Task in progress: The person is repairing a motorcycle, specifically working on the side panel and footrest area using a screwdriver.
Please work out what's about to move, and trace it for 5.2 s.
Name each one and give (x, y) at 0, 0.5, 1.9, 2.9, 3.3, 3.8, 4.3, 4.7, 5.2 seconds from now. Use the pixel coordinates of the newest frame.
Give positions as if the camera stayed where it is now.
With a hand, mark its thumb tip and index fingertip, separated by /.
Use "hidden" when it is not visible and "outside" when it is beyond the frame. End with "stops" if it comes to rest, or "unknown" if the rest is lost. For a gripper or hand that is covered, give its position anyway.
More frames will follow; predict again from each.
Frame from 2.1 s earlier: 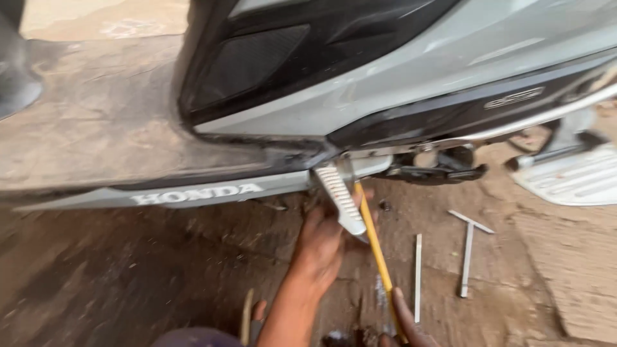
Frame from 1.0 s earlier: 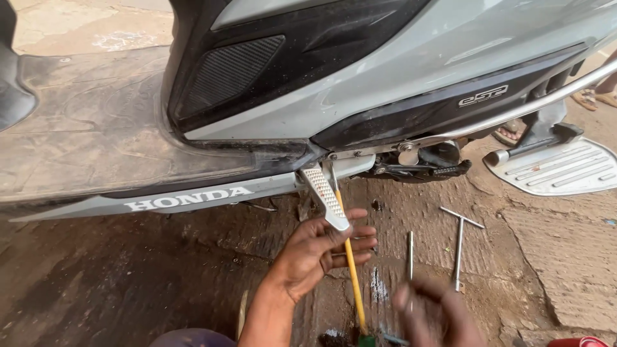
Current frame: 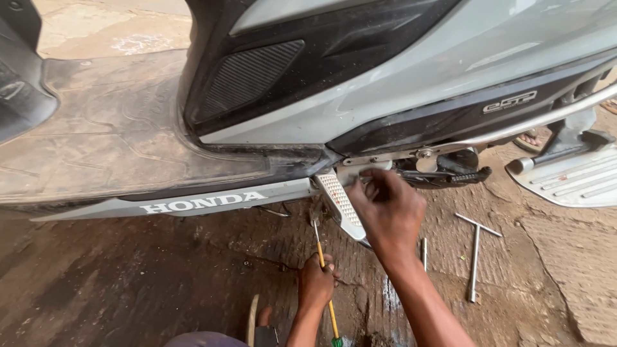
long yellow screwdriver with green handle: (328, 289) (323, 273) (334, 270) stops
left hand: (331, 263)/(332, 259) (362, 248)/(351, 227) (390, 169)/(382, 167) (381, 175)/(366, 171) (383, 171)/(370, 157) (387, 170)/(379, 150) (369, 163)/(373, 164) (367, 169)/(370, 178) (357, 172)/(375, 171)
right hand: (359, 183)/(367, 182) (404, 240)/(417, 232) (453, 145)/(449, 143) (441, 144)/(440, 147) (442, 141)/(441, 145) (439, 138)/(438, 138) (402, 161)/(454, 146) (384, 173)/(483, 143) (376, 167)/(387, 161)

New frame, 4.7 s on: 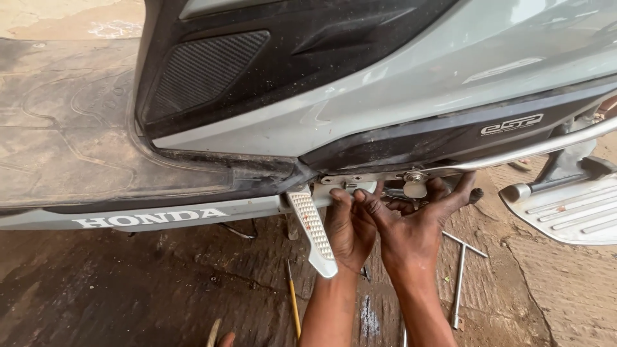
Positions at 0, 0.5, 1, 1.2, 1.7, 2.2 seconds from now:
left hand: (340, 194)/(345, 203) (330, 194)/(352, 193) (320, 194)/(368, 179) (319, 194)/(360, 172) (321, 193)/(364, 178) (339, 181)/(362, 187)
right hand: (360, 200)/(478, 172) (351, 193)/(364, 184) (363, 193)/(365, 183) (363, 189)/(365, 177) (364, 184)/(366, 177) (361, 186)/(362, 185)

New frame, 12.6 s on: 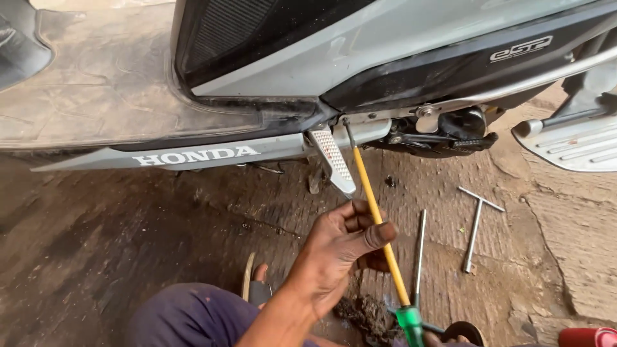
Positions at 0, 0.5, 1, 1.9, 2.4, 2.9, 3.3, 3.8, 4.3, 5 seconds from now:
long yellow screwdriver with green handle: (386, 245) (450, 225) (386, 231) (380, 236) (379, 233) (360, 237) (380, 265) (337, 264) stops
left hand: (387, 235)/(382, 229) (431, 222)/(441, 207) (375, 224)/(396, 210) (343, 156)/(344, 159) (342, 194)/(366, 190) (360, 198)/(354, 189) (323, 172)/(327, 167) (317, 181)/(324, 179) (325, 175)/(311, 164) (345, 157)/(337, 122)

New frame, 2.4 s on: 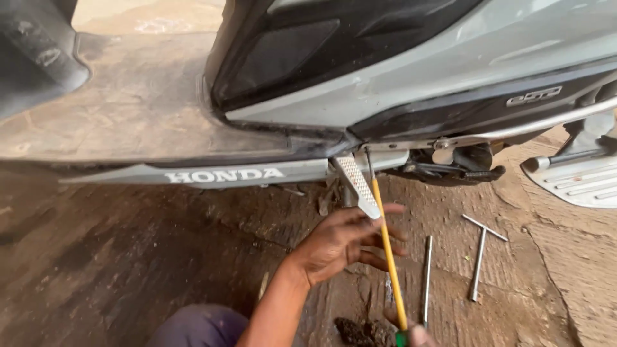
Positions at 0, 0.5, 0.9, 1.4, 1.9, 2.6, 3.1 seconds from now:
long yellow screwdriver with green handle: (389, 256) (384, 261) (390, 289) (351, 286) stops
left hand: (374, 217)/(395, 214) (391, 222)/(381, 212) (349, 194)/(351, 189) (341, 202)/(346, 200) (351, 196)/(337, 185) (370, 180)/(364, 146) (367, 202)/(357, 191)

